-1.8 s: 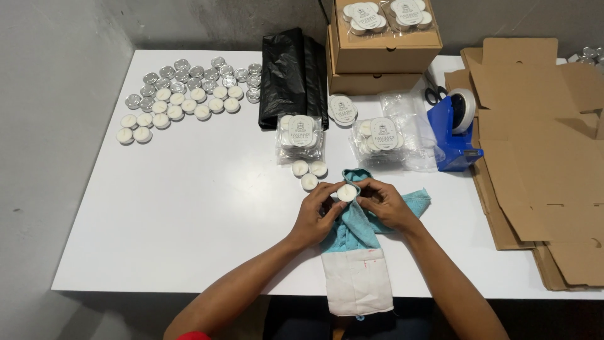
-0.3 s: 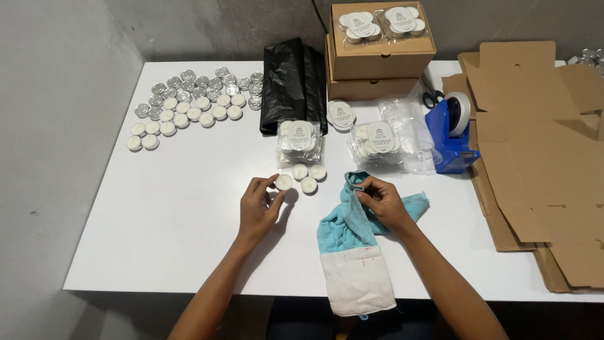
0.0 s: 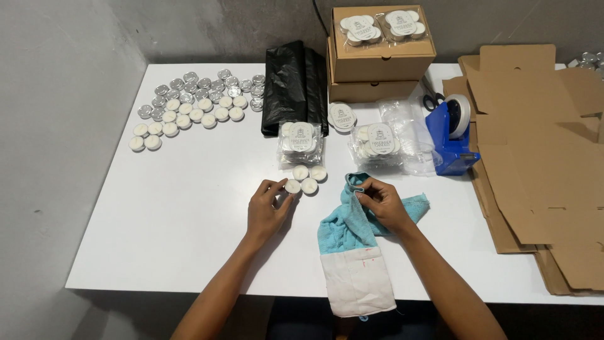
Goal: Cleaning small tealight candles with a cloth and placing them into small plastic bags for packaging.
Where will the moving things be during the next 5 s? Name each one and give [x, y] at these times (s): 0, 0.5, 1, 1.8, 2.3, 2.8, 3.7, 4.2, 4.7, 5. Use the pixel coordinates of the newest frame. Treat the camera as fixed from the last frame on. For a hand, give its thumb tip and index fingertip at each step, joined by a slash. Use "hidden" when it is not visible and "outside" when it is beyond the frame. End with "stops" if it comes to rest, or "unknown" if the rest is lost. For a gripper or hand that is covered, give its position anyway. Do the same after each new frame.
turquoise and white cloth: [355, 242] [357, 243] [399, 252] [436, 258] [435, 246] stops
small clear plastic bag: hidden hidden hidden hidden hidden [414, 141] [414, 141] [415, 140] [414, 139] [422, 153]
left hand: [293, 195]/[286, 181] [296, 193]/[279, 174] [269, 191]/[262, 176] [277, 198]/[273, 185] [293, 210]/[293, 197] [305, 219]/[305, 212] [302, 219]/[301, 213] stops
right hand: [357, 194]/[356, 195] [358, 195]/[350, 184] [383, 267]/[384, 249] [429, 202]/[426, 200] [422, 179]/[422, 173] [414, 159]/[413, 149] [428, 163]/[420, 163] [421, 162]/[416, 153] [417, 160]/[413, 146] [441, 170]/[438, 159]

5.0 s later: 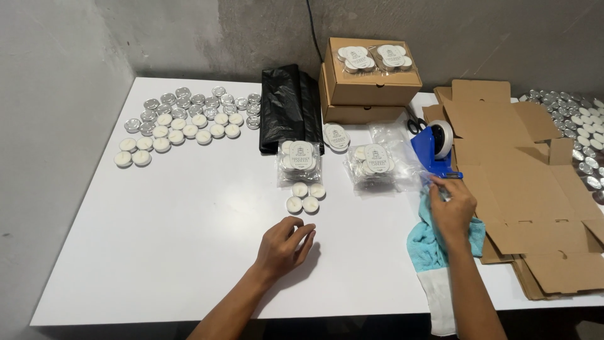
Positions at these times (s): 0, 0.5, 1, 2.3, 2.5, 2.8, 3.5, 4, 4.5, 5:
white tealight candle: [311, 204] [311, 204] [311, 204] hidden hidden hidden [373, 228] [345, 212] [359, 195] [354, 204]
small clear plastic bag: [415, 170] [431, 191] [291, 213] [334, 195] [333, 192] [330, 194] [326, 217] [318, 212] [310, 194] [316, 202]
left hand: [310, 231]/[310, 228] [316, 239]/[311, 221] [288, 223]/[296, 210] [323, 193]/[324, 183] [319, 193]/[321, 183] [313, 193]/[315, 189] [320, 201]/[321, 194] [327, 205]/[325, 196] [316, 195]/[314, 188] [323, 200]/[316, 195]
right hand: [434, 186]/[431, 176] [455, 200]/[459, 194] [342, 204]/[337, 189] [351, 206]/[354, 189] [349, 200]/[350, 184] [362, 197]/[365, 188] [374, 234]/[369, 223] [345, 223]/[345, 206] [356, 207]/[363, 186] [348, 217]/[359, 200]

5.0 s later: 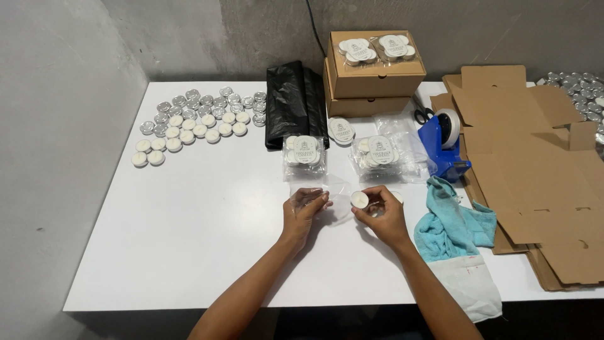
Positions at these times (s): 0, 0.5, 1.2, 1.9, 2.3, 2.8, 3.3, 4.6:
white tealight candle: [367, 212] [367, 212] [367, 212] [367, 212] [367, 212] [367, 212] [370, 210] [349, 204]
white tealight candle: [360, 199] [367, 193] [353, 199] [349, 201] [344, 201] [327, 197] [325, 195] [332, 205]
small clear plastic bag: [321, 198] [322, 200] [329, 203] [346, 200] [349, 199] [350, 198] [346, 197] [355, 199]
left hand: [327, 196]/[321, 191] [329, 196]/[321, 194] [334, 200]/[330, 191] [325, 198]/[333, 187] [328, 197]/[335, 189] [320, 193]/[328, 182] [317, 191]/[324, 181] [330, 200]/[339, 191]
right hand: [353, 212]/[363, 195] [361, 204]/[370, 188] [348, 214]/[354, 189] [365, 196]/[359, 182] [371, 185]/[365, 183] [389, 176]/[384, 169] [364, 220]/[374, 204] [371, 195]/[361, 180]

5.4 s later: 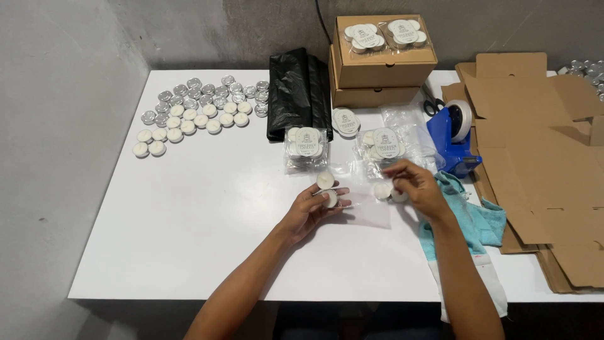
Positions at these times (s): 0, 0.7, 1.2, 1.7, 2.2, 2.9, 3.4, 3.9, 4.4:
white tealight candle: [325, 179] [324, 181] [329, 187] [319, 183] [324, 186] [328, 191] [321, 197] [341, 195] [345, 209]
white tealight candle: [382, 191] [382, 191] [382, 191] [382, 191] [391, 190] [364, 190] [340, 195] [358, 205] [364, 208]
white tealight candle: [398, 195] [405, 184] [370, 198] [343, 198] [346, 202] [349, 208] [348, 211] [348, 217] [366, 223]
white tealight candle: [328, 198] [328, 200] [332, 204] [326, 201] [328, 203] [332, 208] [331, 213] [333, 207] [347, 223]
small clear plastic bag: [353, 195] [354, 197] [355, 197] [350, 199] [353, 201] [354, 198] [348, 199] [349, 204] [356, 209]
left hand: [329, 194]/[338, 183] [325, 191]/[337, 183] [330, 196]/[343, 189] [324, 194]/[334, 183] [325, 194]/[337, 183] [330, 197]/[344, 188] [330, 198]/[340, 191] [333, 200]/[337, 188] [338, 198]/[346, 193]
right hand: [394, 184]/[382, 173] [403, 200]/[409, 174] [377, 210]/[370, 186] [402, 182]/[398, 174] [389, 200]/[398, 185] [373, 200]/[369, 178] [374, 190]/[364, 182] [370, 195]/[369, 191] [372, 190]/[375, 195]

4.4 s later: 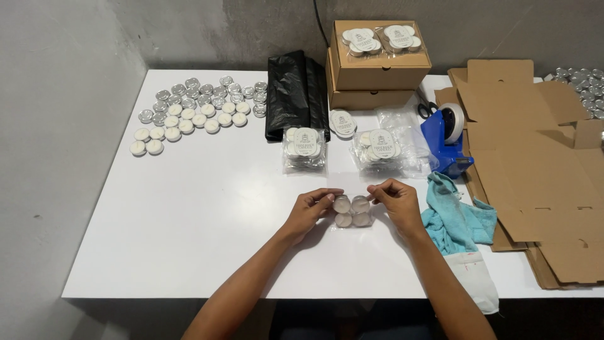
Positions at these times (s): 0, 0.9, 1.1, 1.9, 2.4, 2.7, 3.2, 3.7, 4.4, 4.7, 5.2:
white tealight candle: [361, 219] [352, 214] [351, 214] [350, 215] [353, 213] [355, 213] [356, 219] hidden hidden hidden hidden
white tealight candle: [343, 219] [334, 213] [334, 214] [331, 214] [334, 214] [336, 214] [337, 217] hidden hidden hidden hidden
white printed label card: [343, 122] [343, 122] [339, 118] [348, 99] [361, 142] [350, 158] [350, 192] [346, 207] [345, 211] [342, 206] [347, 202]
right hand: [368, 187]/[370, 191] [348, 117]/[351, 111] [338, 132]/[351, 124] [359, 107]/[358, 102] [373, 146]/[371, 132] [365, 158]/[348, 138] [362, 180]/[358, 180] [357, 191]/[350, 188] [347, 194]/[352, 198] [372, 171]/[367, 163] [359, 187]/[359, 183]

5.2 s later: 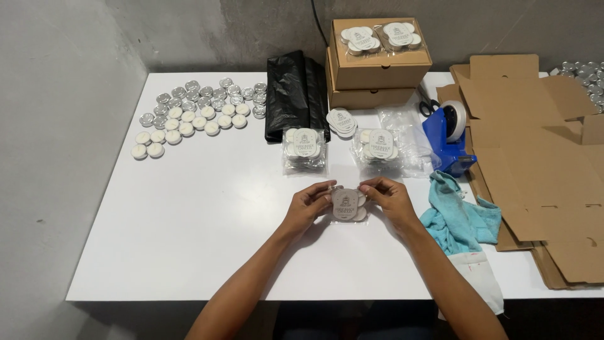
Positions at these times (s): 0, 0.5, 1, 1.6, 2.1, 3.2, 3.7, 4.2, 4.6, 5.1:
small clear plastic bag: [349, 201] [353, 200] [349, 201] [349, 189] [348, 191] [348, 196] stops
left hand: [333, 198]/[336, 183] [339, 213]/[338, 179] [332, 190]/[335, 184] [329, 187]/[329, 184] [329, 193]/[329, 197] [335, 202]/[336, 190] [344, 207]/[339, 197] [335, 203]/[329, 192] stops
right hand: [359, 188]/[358, 184] [358, 187]/[357, 183] [362, 188]/[362, 184] [369, 185]/[369, 181] [372, 183]/[375, 192] [361, 201]/[360, 192] [357, 201]/[356, 193] [470, 148]/[473, 148] [466, 150]/[466, 150] [473, 166]/[468, 167]

